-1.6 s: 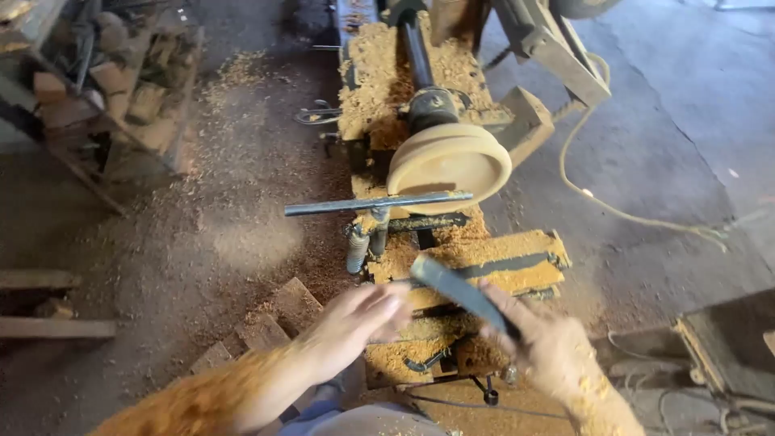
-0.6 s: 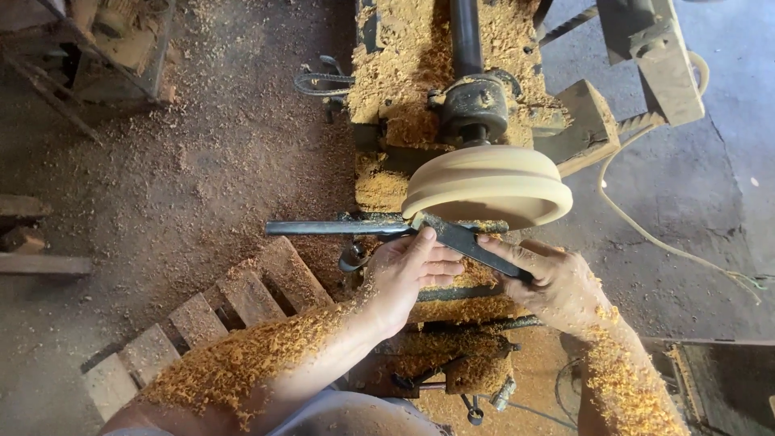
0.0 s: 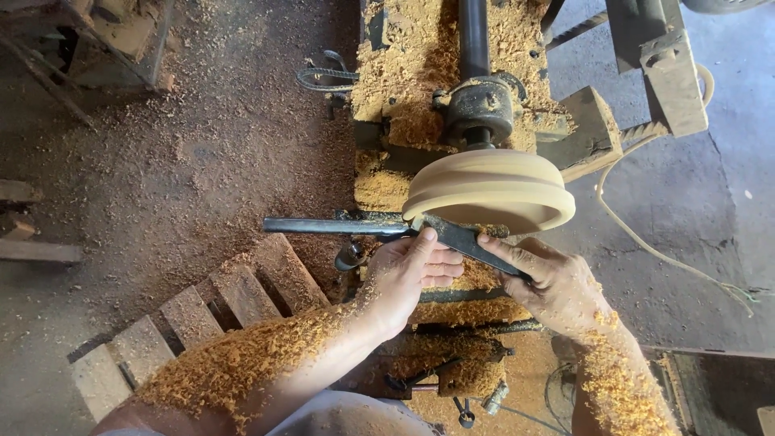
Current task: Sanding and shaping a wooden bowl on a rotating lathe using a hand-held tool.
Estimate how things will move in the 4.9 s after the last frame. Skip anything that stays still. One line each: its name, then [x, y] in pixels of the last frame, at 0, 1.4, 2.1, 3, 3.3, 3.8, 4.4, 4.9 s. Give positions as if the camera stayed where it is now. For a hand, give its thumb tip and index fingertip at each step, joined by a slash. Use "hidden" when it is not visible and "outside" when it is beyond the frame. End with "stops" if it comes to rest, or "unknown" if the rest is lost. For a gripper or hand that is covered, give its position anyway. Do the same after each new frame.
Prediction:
flat metal scraping chisel: [471, 247] [465, 255] [448, 270] [425, 284] [417, 285] [440, 287] [473, 263] [474, 253]
left hand: [432, 228]/[451, 252] [428, 232]/[444, 254] [418, 237]/[427, 256] [410, 245]/[412, 266] [405, 240]/[387, 273] [416, 249]/[431, 263] [439, 239]/[450, 261] [439, 233]/[452, 255]
right hand: [506, 271]/[482, 231] [504, 285]/[487, 243] [464, 312]/[468, 269] [425, 327]/[440, 285] [411, 331]/[435, 290] [442, 334]/[456, 289] [504, 289]/[489, 253] [510, 276]/[500, 239]

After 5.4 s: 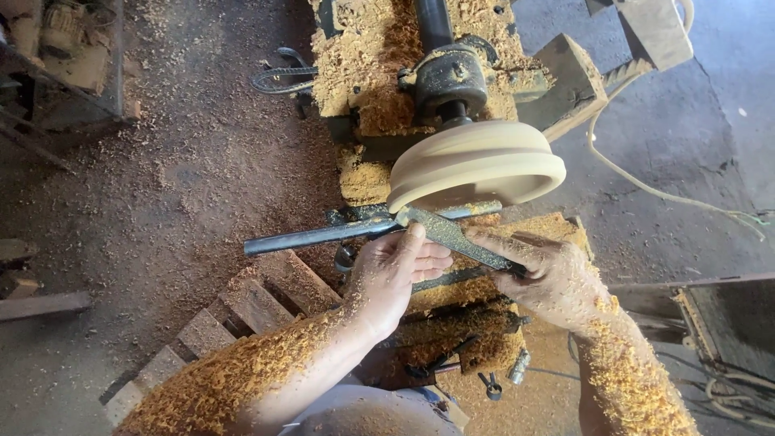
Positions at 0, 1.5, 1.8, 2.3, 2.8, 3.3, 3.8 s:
flat metal scraping chisel: [461, 242] [422, 269] [407, 274] [363, 290] [357, 298] [332, 291] [321, 265]
left hand: [421, 226]/[439, 245] [397, 227]/[400, 258] [386, 232]/[394, 256] [339, 318]/[356, 269] [351, 363]/[339, 305] [307, 335]/[314, 278] [288, 306]/[311, 250]
right hand: [499, 265]/[486, 225] [423, 313]/[439, 269] [395, 320]/[424, 278] [379, 313]/[370, 303] [376, 269]/[374, 300] [367, 254]/[359, 281] [362, 243]/[350, 266]

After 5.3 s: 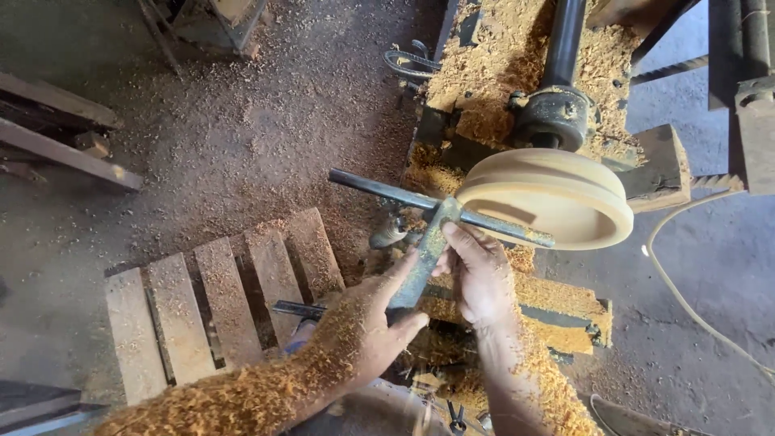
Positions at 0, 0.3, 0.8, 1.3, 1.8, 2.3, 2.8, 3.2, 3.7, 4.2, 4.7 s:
flat metal scraping chisel: [423, 259] [434, 269] [454, 294] [459, 297] [430, 289] [429, 334] [462, 310] [487, 272] [488, 267] [474, 269] [465, 268]
left hand: [423, 319]/[413, 247] [442, 334]/[425, 257] [462, 347]/[437, 259] [463, 351]/[439, 268] [425, 344]/[417, 257] [421, 280]/[431, 280] [458, 252]/[458, 289] [471, 234]/[472, 253] [471, 230]/[470, 248] [466, 227]/[458, 248] [462, 225]/[462, 246]
right hand: [448, 229]/[440, 225] [452, 231]/[443, 235] [458, 236]/[450, 236] [456, 235]/[450, 242] [446, 238]/[434, 243] [423, 277]/[408, 275] [447, 377]/[485, 314] [484, 322]/[500, 276] [487, 317]/[502, 271] [471, 322]/[489, 277] [453, 317]/[476, 278]

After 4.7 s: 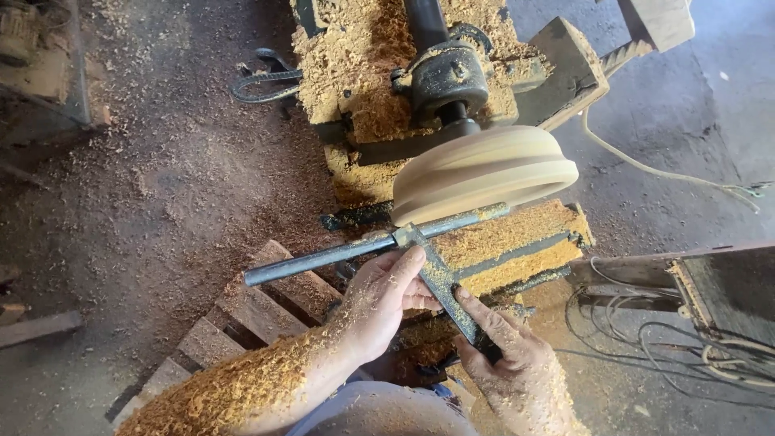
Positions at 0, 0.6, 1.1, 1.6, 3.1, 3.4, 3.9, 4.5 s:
flat metal scraping chisel: [447, 292] [424, 301] [369, 310] [354, 315] [329, 284] [323, 281] [325, 285] [368, 304]
left hand: [422, 254]/[433, 270] [405, 256]/[415, 282] [358, 320]/[378, 342] [363, 378]/[339, 300] [302, 336]/[321, 268] [294, 332]/[319, 261] [297, 332]/[319, 263] [367, 364]/[353, 287]
right hand: [461, 343]/[463, 295] [427, 355]/[441, 306] [375, 375]/[415, 318] [373, 286]/[363, 301] [358, 267]/[350, 294] [354, 264]/[342, 292] [356, 265]/[346, 291] [385, 276]/[380, 291]

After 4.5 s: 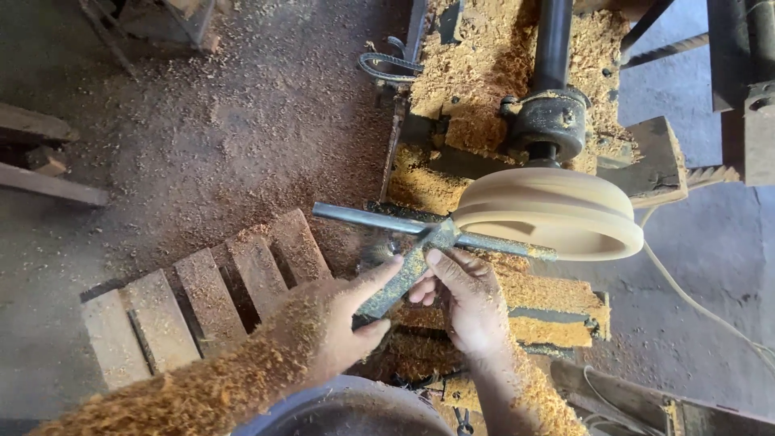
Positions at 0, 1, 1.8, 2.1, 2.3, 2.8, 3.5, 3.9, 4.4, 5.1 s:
flat metal scraping chisel: [406, 272] [388, 248] [385, 242] [401, 256] [414, 265] [434, 293] [412, 264] [402, 252] [395, 238] [387, 227]
left hand: [383, 324]/[400, 252] [345, 278]/[389, 229] [347, 272]/[386, 225] [371, 296]/[401, 235] [399, 318]/[411, 244] [432, 359]/[423, 274] [387, 312]/[395, 252] [364, 290]/[381, 249] [352, 266]/[380, 226] [343, 251]/[379, 213]
right hand: [432, 255]/[420, 268] [418, 240]/[400, 260] [418, 239]/[403, 253] [430, 242]/[416, 261] [441, 249]/[432, 268] [455, 266]/[448, 279] [441, 249]/[431, 265] [435, 239]/[418, 255] [432, 233]/[415, 250] [426, 226]/[405, 247]

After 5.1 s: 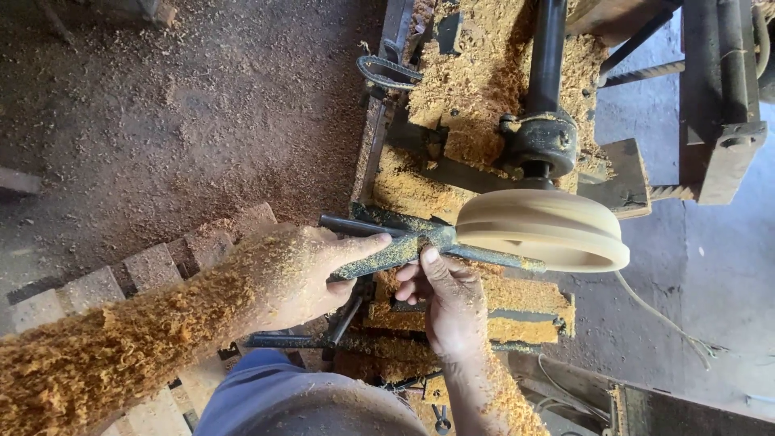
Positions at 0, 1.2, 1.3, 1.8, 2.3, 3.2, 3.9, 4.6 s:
flat metal scraping chisel: [394, 252] [464, 358] [470, 341] [470, 318] [470, 314] [450, 305] [410, 347] outside
left hand: [350, 278]/[387, 239] [475, 305]/[489, 315] [480, 288]/[491, 307] [476, 261]/[490, 285] [474, 254]/[488, 279] [456, 247]/[478, 267] [421, 309]/[434, 335] [408, 400]/[410, 422]
right hand: [431, 250]/[408, 270] [430, 406]/[465, 357] [443, 397]/[475, 347] [447, 374]/[471, 328] [445, 370]/[474, 330] [415, 353]/[452, 315] [373, 384]/[416, 354] outside

